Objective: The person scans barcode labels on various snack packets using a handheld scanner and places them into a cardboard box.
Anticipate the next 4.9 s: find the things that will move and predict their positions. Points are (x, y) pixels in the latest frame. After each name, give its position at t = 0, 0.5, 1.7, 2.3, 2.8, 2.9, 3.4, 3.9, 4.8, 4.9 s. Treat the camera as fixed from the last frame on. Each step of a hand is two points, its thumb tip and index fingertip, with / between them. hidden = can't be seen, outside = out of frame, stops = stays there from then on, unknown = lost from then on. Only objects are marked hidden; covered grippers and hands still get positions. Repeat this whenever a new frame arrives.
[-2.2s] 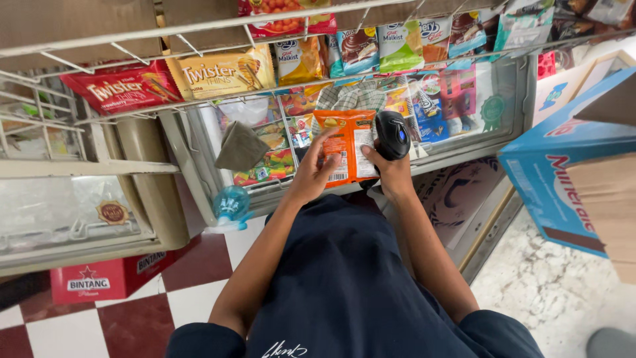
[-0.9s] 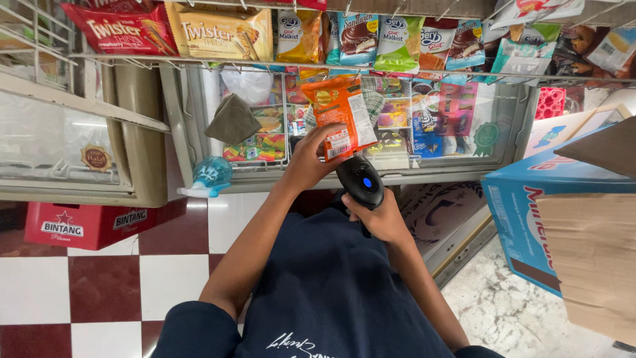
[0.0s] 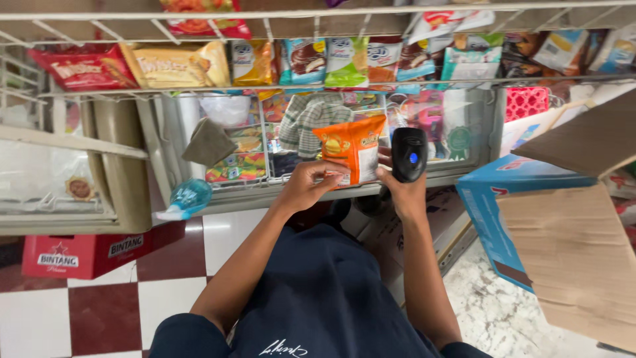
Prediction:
black handheld barcode scanner: (408, 154) (411, 174) (424, 21) hidden hidden hidden outside outside outside outside
orange Crunchy potato twister packet: (351, 150) (365, 140) hidden hidden hidden hidden hidden hidden hidden hidden
left hand: (340, 177)/(346, 170) (357, 180)/(345, 137) unknown
right hand: (380, 168)/(391, 150) (373, 173)/(390, 165) outside unknown

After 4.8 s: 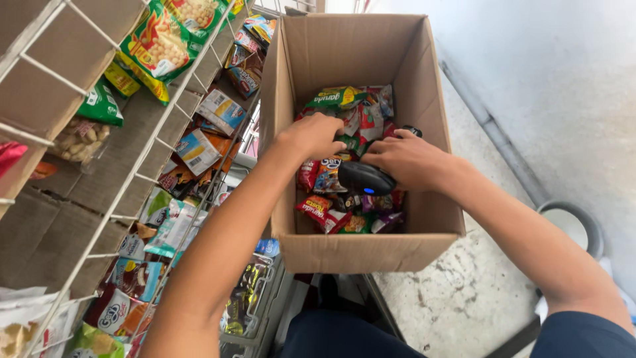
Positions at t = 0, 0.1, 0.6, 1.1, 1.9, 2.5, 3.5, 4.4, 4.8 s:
black handheld barcode scanner: (367, 179) (366, 175) (362, 171) (365, 173) (375, 172) (304, 348) outside outside outside
green Garuda Rosta packet: (336, 98) (336, 98) (336, 98) (334, 97) (307, 186) outside outside outside outside
red and white Garuda Pilus packet: (370, 119) (370, 119) (370, 119) (370, 119) (329, 125) (241, 310) outside outside outside
left hand: (344, 147)/(341, 134) (349, 136)/(346, 124) (358, 107)/(367, 97) (354, 116)/(357, 116) (319, 144)/(311, 135) (214, 334)/(221, 317) outside outside outside
right hand: (393, 180)/(361, 163) (393, 172)/(362, 158) (392, 172)/(364, 160) (393, 174)/(367, 163) (396, 175)/(364, 147) (305, 344)/(266, 309) outside outside outside

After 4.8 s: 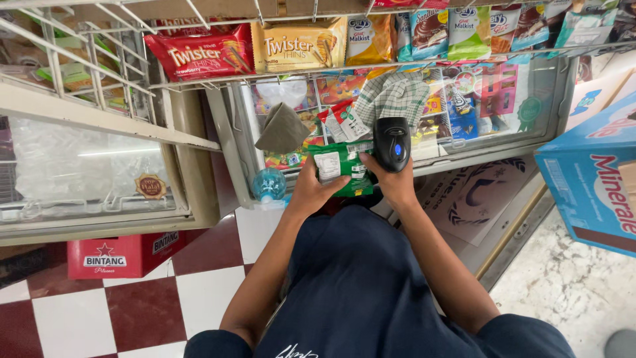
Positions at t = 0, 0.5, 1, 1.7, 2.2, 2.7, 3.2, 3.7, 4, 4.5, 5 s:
black handheld barcode scanner: (392, 144) (384, 147) (376, 153) (329, 181) (367, 139) (414, 132) (437, 126) (486, 127) (569, 126) outside outside
green Garuda Rosta packet: (341, 169) (331, 167) (309, 155) (289, 149) (299, 166) (323, 130) (355, 129) (398, 116) (468, 103) (535, 66) (571, 56)
left hand: (347, 176)/(335, 153) (330, 157)/(327, 152) (303, 147)/(303, 148) (277, 144)/(279, 146) (323, 198)/(319, 195) (299, 154)/(275, 104) (329, 132)/(337, 114) (371, 108)/(379, 104) (428, 80)/(434, 99) (504, 22)/(494, 69) (533, 18)/(495, 72)
right hand: (362, 157)/(371, 150) (354, 155)/(363, 147) (349, 162)/(356, 159) (313, 203)/(322, 191) (364, 141)/(348, 136) (364, 158)/(382, 121) (374, 149)/(395, 106) (425, 134)/(451, 109) (498, 119)/(533, 91) (564, 88)/(599, 71) (552, 105)/(590, 94)

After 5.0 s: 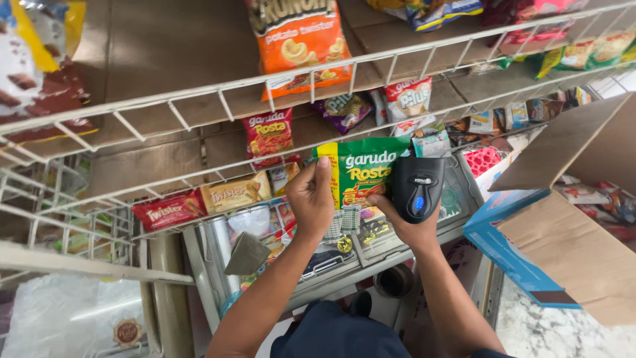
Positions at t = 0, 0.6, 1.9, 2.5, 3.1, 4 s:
black handheld barcode scanner: (415, 188) (520, 199) (538, 229) outside (635, 119) (600, 82)
green Garuda Rosta packet: (362, 172) (489, 148) (520, 149) (559, 138) (591, 82) (597, 57)
left hand: (325, 162)/(326, 187) (471, 166)/(461, 135) (534, 148)/(568, 143) (531, 131)/(532, 137) (582, 95)/(562, 77) (561, 82)/(563, 65)
right hand: (374, 197)/(391, 187) (492, 197)/(511, 183) (511, 240)/(514, 235) (591, 207)/(616, 198) (595, 126)/(596, 127) (573, 93)/(588, 79)

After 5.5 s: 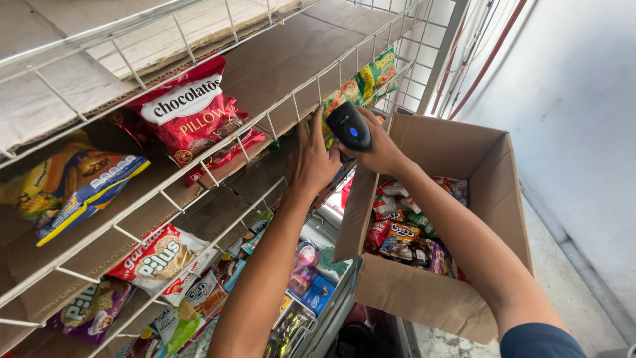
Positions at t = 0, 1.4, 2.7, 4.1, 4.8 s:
black handheld barcode scanner: (349, 126) (265, 350) outside outside outside
left hand: (335, 146)/(316, 109) outside outside outside outside
right hand: (341, 149)/(345, 110) outside outside outside outside

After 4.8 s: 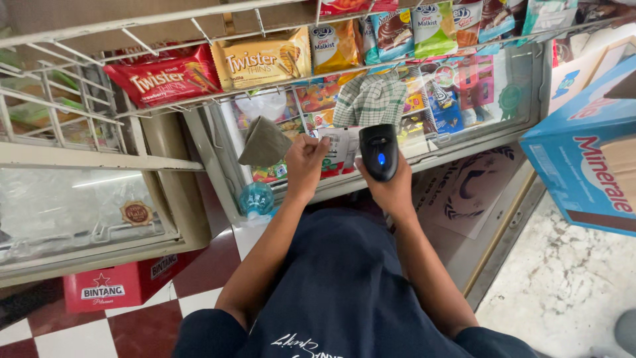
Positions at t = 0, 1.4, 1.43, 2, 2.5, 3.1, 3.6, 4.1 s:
black handheld barcode scanner: (379, 152) (394, 147) (396, 146) (478, 118) (573, 117) outside outside outside
red and white Garuda Pilus packet: (338, 151) (346, 154) (347, 153) (398, 100) (559, 33) outside outside outside
left hand: (327, 139)/(321, 148) (338, 172)/(354, 172) (341, 176)/(356, 177) (363, 136)/(348, 85) (520, 84)/(530, 54) outside outside outside
right hand: (358, 161)/(371, 152) (394, 147)/(377, 142) (392, 147)/(379, 140) (428, 125)/(445, 110) (520, 101)/(556, 83) outside outside outside

